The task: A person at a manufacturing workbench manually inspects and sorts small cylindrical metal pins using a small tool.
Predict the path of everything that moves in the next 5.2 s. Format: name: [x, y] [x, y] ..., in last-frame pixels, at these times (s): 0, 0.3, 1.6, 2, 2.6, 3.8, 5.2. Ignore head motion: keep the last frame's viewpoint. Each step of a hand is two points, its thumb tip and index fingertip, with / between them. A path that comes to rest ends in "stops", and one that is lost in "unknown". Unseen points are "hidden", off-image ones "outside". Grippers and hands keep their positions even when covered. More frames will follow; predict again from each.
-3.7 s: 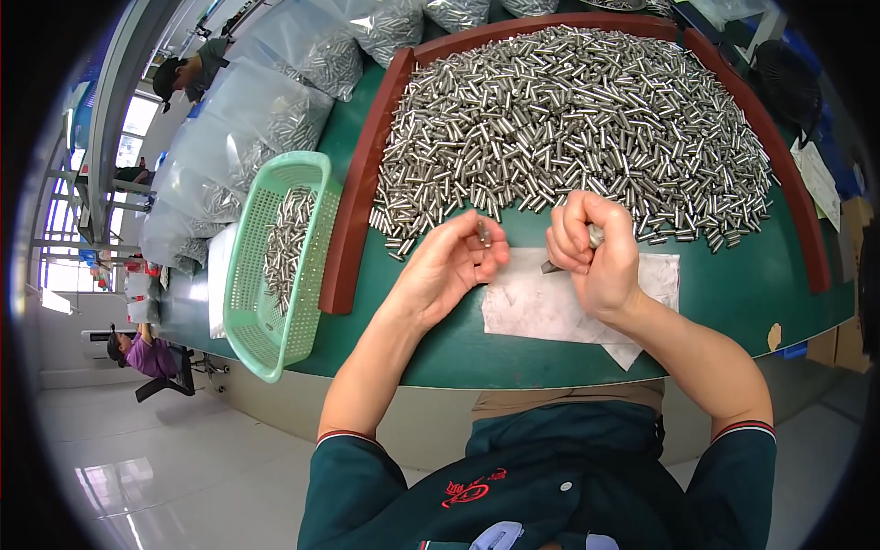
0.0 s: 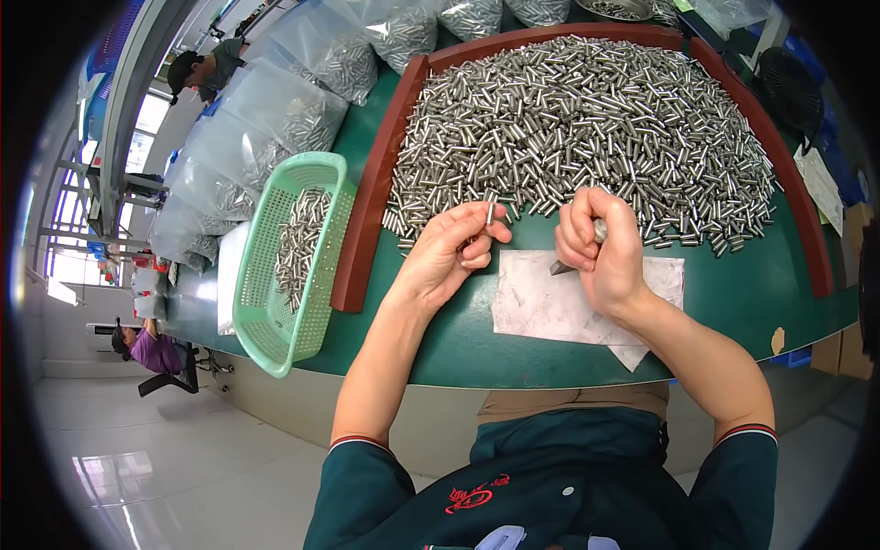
left hand: [480, 213]/[498, 214] [472, 196]/[491, 215] [494, 225]/[503, 224] [491, 219]/[504, 225] [510, 219]/[497, 215] [461, 196]/[472, 225] [483, 220]/[496, 215]

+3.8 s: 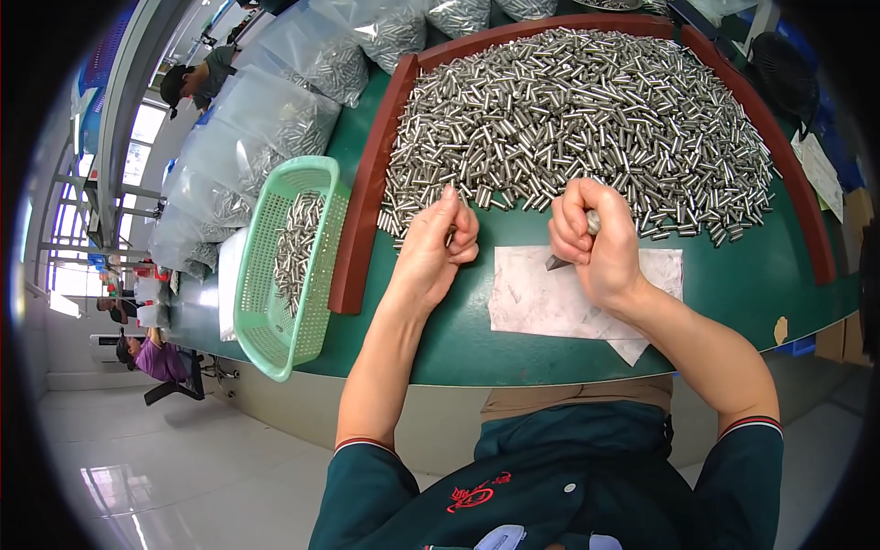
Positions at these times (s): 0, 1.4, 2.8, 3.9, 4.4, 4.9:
small metal pin: hidden [486, 215] [530, 268] [529, 265] [483, 221] [479, 226]
handful of metal pins: hidden hidden [496, 273] hidden hidden [464, 247]
left hand: [453, 195]/[465, 223] [476, 217]/[490, 212] [521, 275]/[511, 273] [523, 270]/[512, 269] [472, 215]/[483, 219] [461, 208]/[479, 216]

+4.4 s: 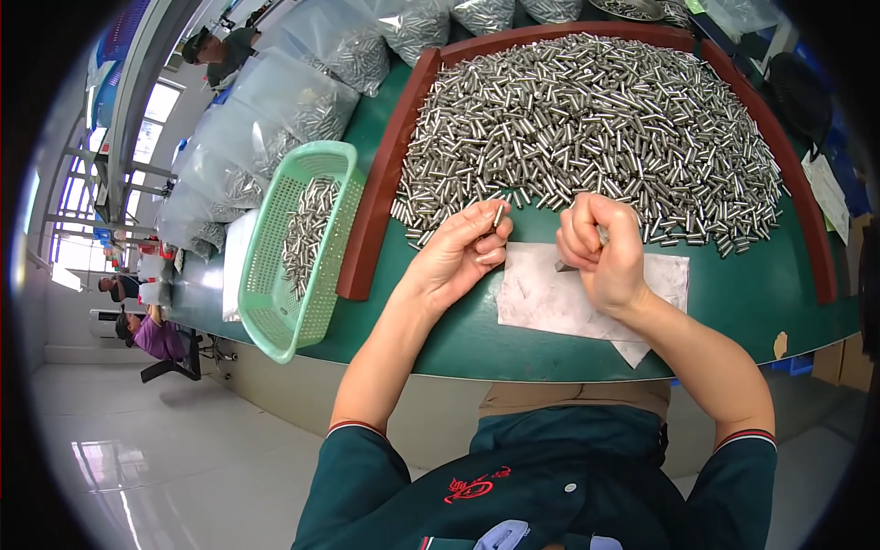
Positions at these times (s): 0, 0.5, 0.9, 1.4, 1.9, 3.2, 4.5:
small metal pin: hidden hidden hidden [498, 206] [501, 207] [541, 269] [507, 227]
handful of metal pins: hidden [477, 240] [470, 217] hidden hidden [509, 269] hidden
left hand: [487, 209]/[498, 214] [476, 202]/[494, 210] [501, 210]/[489, 215] [488, 212]/[488, 213] [491, 209]/[504, 207] [531, 274]/[523, 271] [499, 220]/[512, 224]

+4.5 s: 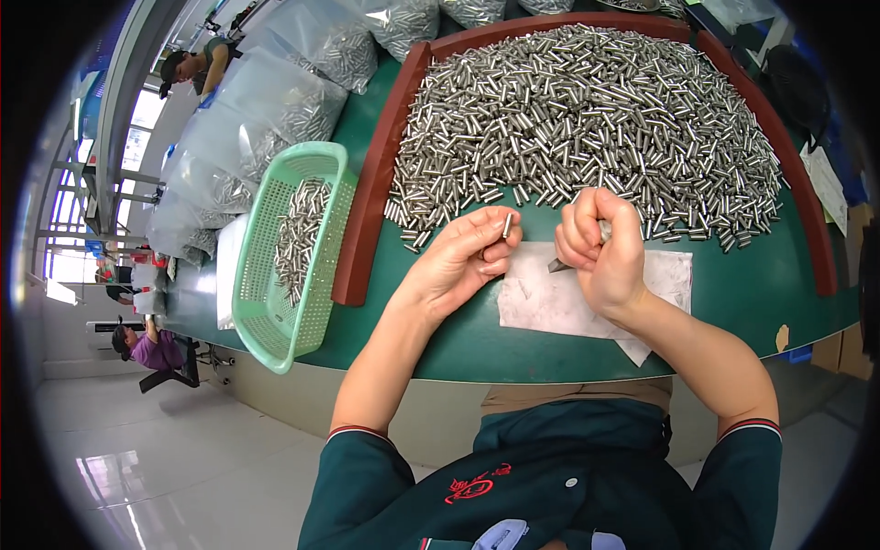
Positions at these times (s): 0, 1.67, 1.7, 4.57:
left hand: [499, 218]/[513, 223] [502, 222]/[515, 222] [502, 222]/[516, 223] [508, 200]/[503, 211]

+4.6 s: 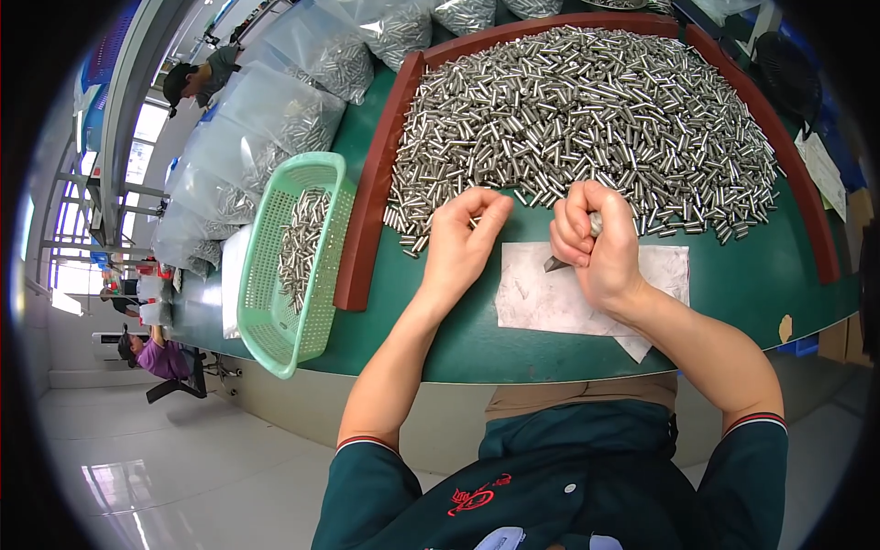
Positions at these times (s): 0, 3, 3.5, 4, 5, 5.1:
left hand: [502, 203]/[498, 214] [480, 199]/[478, 205] [480, 207]/[491, 204] [478, 200]/[491, 209] [478, 188]/[493, 196] [457, 188]/[473, 194]

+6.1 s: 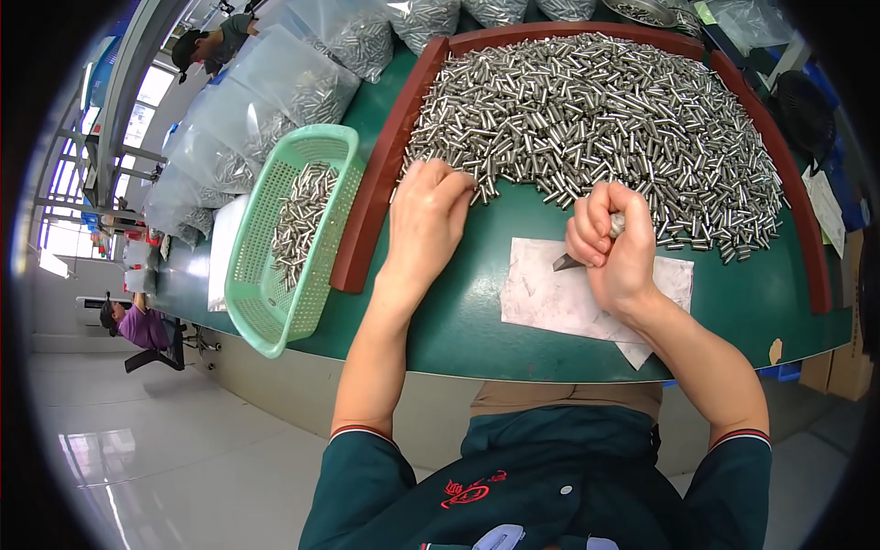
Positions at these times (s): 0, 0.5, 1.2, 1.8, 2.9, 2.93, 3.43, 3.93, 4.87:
small metal pin: hidden hidden [512, 210] [556, 268] [554, 266] [556, 265] [500, 206] hidden hidden
left hand: [461, 192]/[464, 188] [478, 202]/[476, 195] [505, 209]/[509, 207] [540, 272]/[536, 266] [540, 269]/[541, 262] [539, 265]/[538, 258] [490, 199]/[507, 195] [462, 189]/[464, 196] [489, 199]/[500, 192]
right hand: [607, 191]/[606, 229] [604, 192]/[603, 230] [604, 196]/[605, 233] [617, 202]/[615, 240] [589, 209]/[594, 252] [592, 208]/[597, 251] [602, 204]/[603, 247] unknown

